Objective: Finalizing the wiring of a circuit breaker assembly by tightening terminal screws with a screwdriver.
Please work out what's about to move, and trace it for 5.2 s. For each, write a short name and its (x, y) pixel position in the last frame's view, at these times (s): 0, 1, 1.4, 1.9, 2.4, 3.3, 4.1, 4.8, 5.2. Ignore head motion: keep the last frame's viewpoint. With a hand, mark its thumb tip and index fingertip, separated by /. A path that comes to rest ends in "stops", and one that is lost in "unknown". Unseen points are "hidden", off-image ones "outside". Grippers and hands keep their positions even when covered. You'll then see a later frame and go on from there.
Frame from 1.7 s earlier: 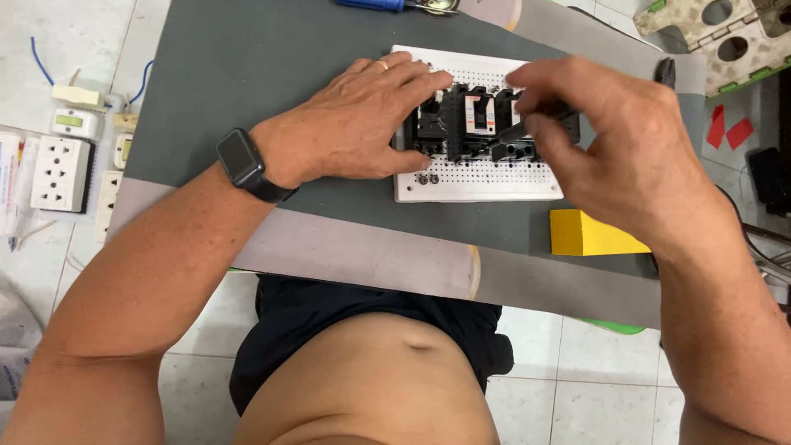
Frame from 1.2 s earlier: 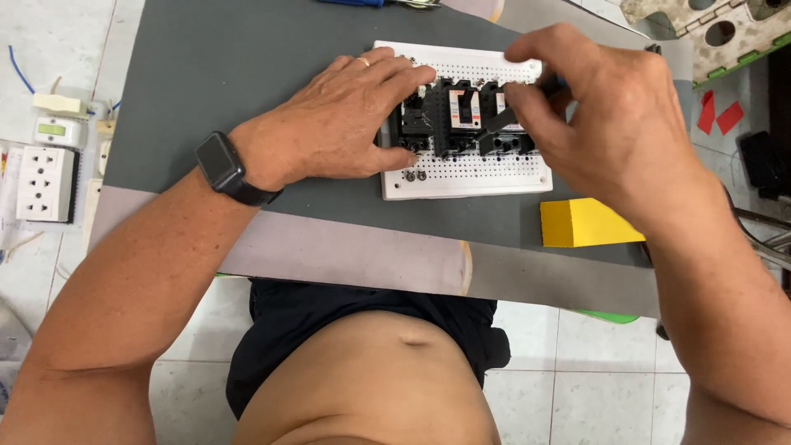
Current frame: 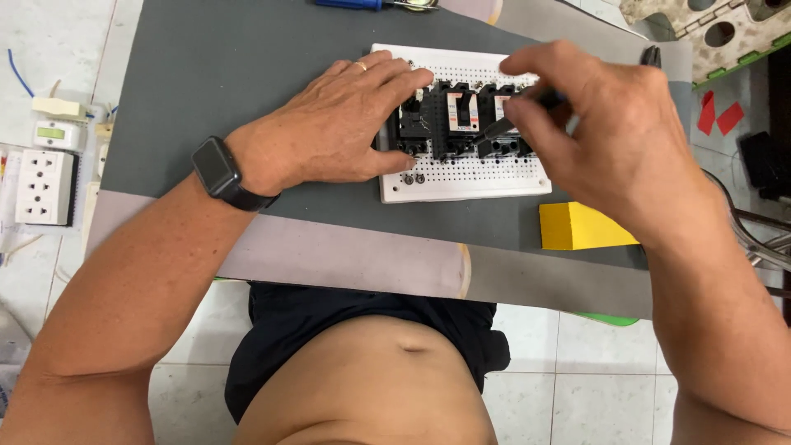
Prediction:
screwdriver with black and blue handle: (519, 111) (505, 119) (553, 108) (517, 120) (527, 112) (519, 104) (511, 120) (526, 109) (535, 111)
left hand: (401, 164)/(423, 75) (391, 160)/(418, 64) (402, 163)/(431, 64) (396, 159)/(422, 55) (395, 167)/(422, 62) (398, 176)/(427, 77) stops
right hand: (520, 105)/(512, 67) (516, 122)/(485, 90) (529, 110)/(529, 80) (528, 136)/(499, 100) (513, 106)/(513, 75) (488, 94)/(481, 69) (516, 94)/(495, 51) (513, 107)/(488, 58) (521, 99)/(501, 60)

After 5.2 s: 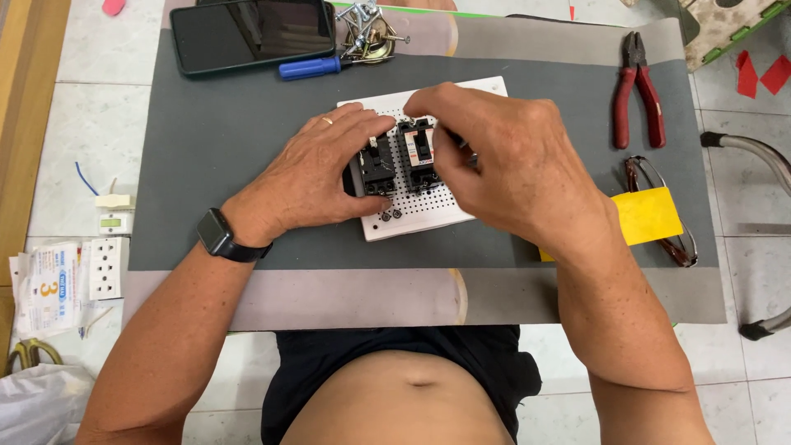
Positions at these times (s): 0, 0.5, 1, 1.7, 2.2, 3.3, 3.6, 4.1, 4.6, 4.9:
screwdriver with black and blue handle: (462, 143) (463, 126) (459, 141) (461, 139) (462, 137) (460, 146) (459, 130) (458, 141) (461, 141) (465, 138)
right hand: (450, 134)/(417, 109) (435, 114)/(442, 82) (456, 134)/(424, 100) (458, 140)/(427, 100) (446, 144)/(428, 89) (462, 156)/(442, 117) (451, 138)/(438, 86) (437, 135)/(422, 106) (445, 149)/(417, 96) (450, 139)/(432, 100)

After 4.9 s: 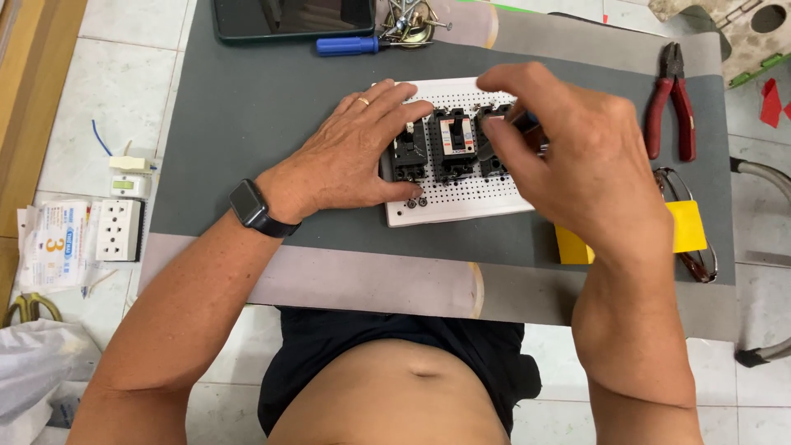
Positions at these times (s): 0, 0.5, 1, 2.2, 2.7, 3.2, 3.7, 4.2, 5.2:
screwdriver with black and blue handle: (517, 122) (516, 127) (503, 138) (516, 128) (504, 141) (505, 140) (512, 136) (508, 135) (502, 139)
right hand: (499, 124)/(489, 80) (486, 123)/(485, 87) (491, 148)/(470, 99) (488, 119)/(495, 79) (493, 153)/(466, 110) (494, 139)/(472, 108) (481, 127)/(489, 97) (479, 124)/(490, 112) (485, 124)/(478, 108)

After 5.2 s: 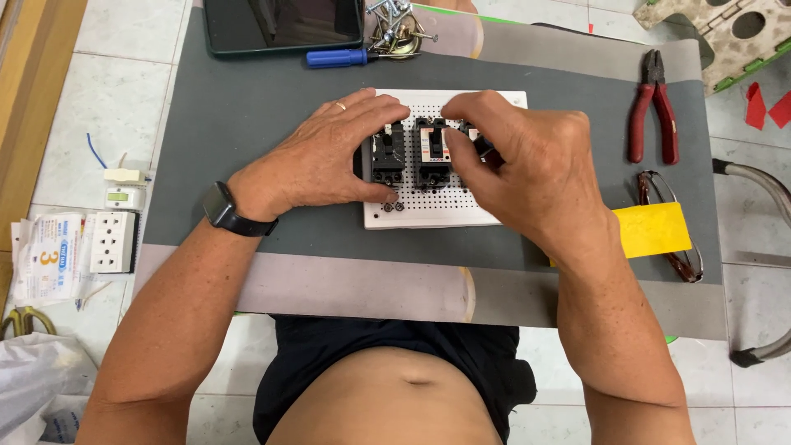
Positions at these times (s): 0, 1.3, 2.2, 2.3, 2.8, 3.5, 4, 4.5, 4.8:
right hand: (463, 130)/(454, 116) (463, 122)/(464, 89) (460, 132)/(456, 98) (461, 139)/(452, 92) (469, 145)/(438, 95) (458, 127)/(457, 96) (455, 129)/(456, 99) (458, 129)/(463, 98) (458, 140)/(441, 106)

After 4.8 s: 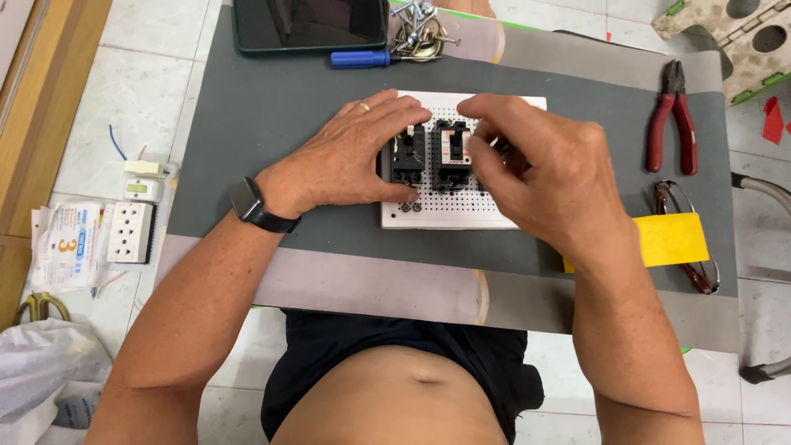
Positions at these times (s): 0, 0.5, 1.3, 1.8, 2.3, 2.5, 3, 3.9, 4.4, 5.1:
right hand: (483, 142)/(469, 108) (484, 131)/(468, 101) (482, 122)/(491, 100) (483, 124)/(487, 107) (500, 124)/(492, 107) (489, 126)/(484, 106) (473, 132)/(489, 111) (493, 133)/(474, 104) (499, 118)/(495, 93) (497, 136)/(487, 105)

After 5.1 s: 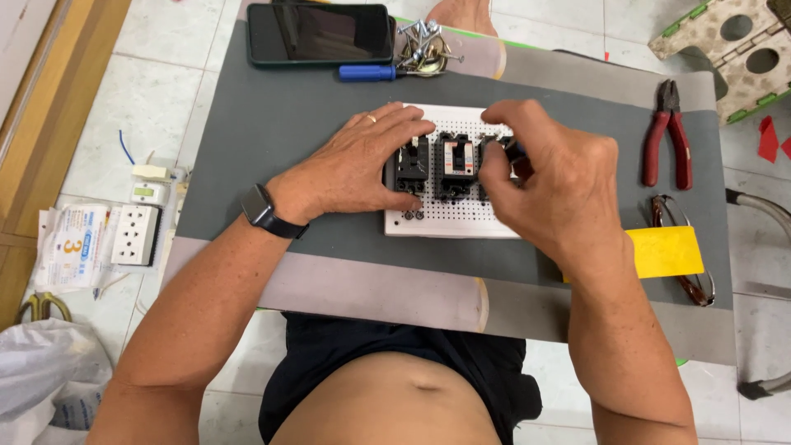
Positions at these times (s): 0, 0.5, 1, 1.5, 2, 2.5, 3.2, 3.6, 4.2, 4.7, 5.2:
screwdriver with black and blue handle: (510, 152) (520, 151) (508, 156) (505, 154) (513, 149) (503, 144) (515, 145) (505, 130) (517, 140) (520, 142) (499, 153)
left hand: (409, 210)/(428, 128) (411, 210)/(429, 126) (410, 210)/(430, 125) (410, 209)/(430, 125) (412, 210)/(429, 125) (412, 211)/(431, 127) (410, 206)/(426, 125) (416, 193)/(428, 119) (412, 196)/(429, 120) (456, 245)/(449, 166) (560, 342)/(581, 314)
right hand: (500, 146)/(491, 117) (490, 134)/(503, 125) (501, 149)/(484, 114) (499, 165)/(486, 87) (497, 154)/(498, 142) (490, 148)/(476, 111) (497, 160)/(487, 110) (488, 141)/(488, 114) (502, 145)/(498, 125) (505, 150)/(498, 122) (501, 166)/(475, 134)

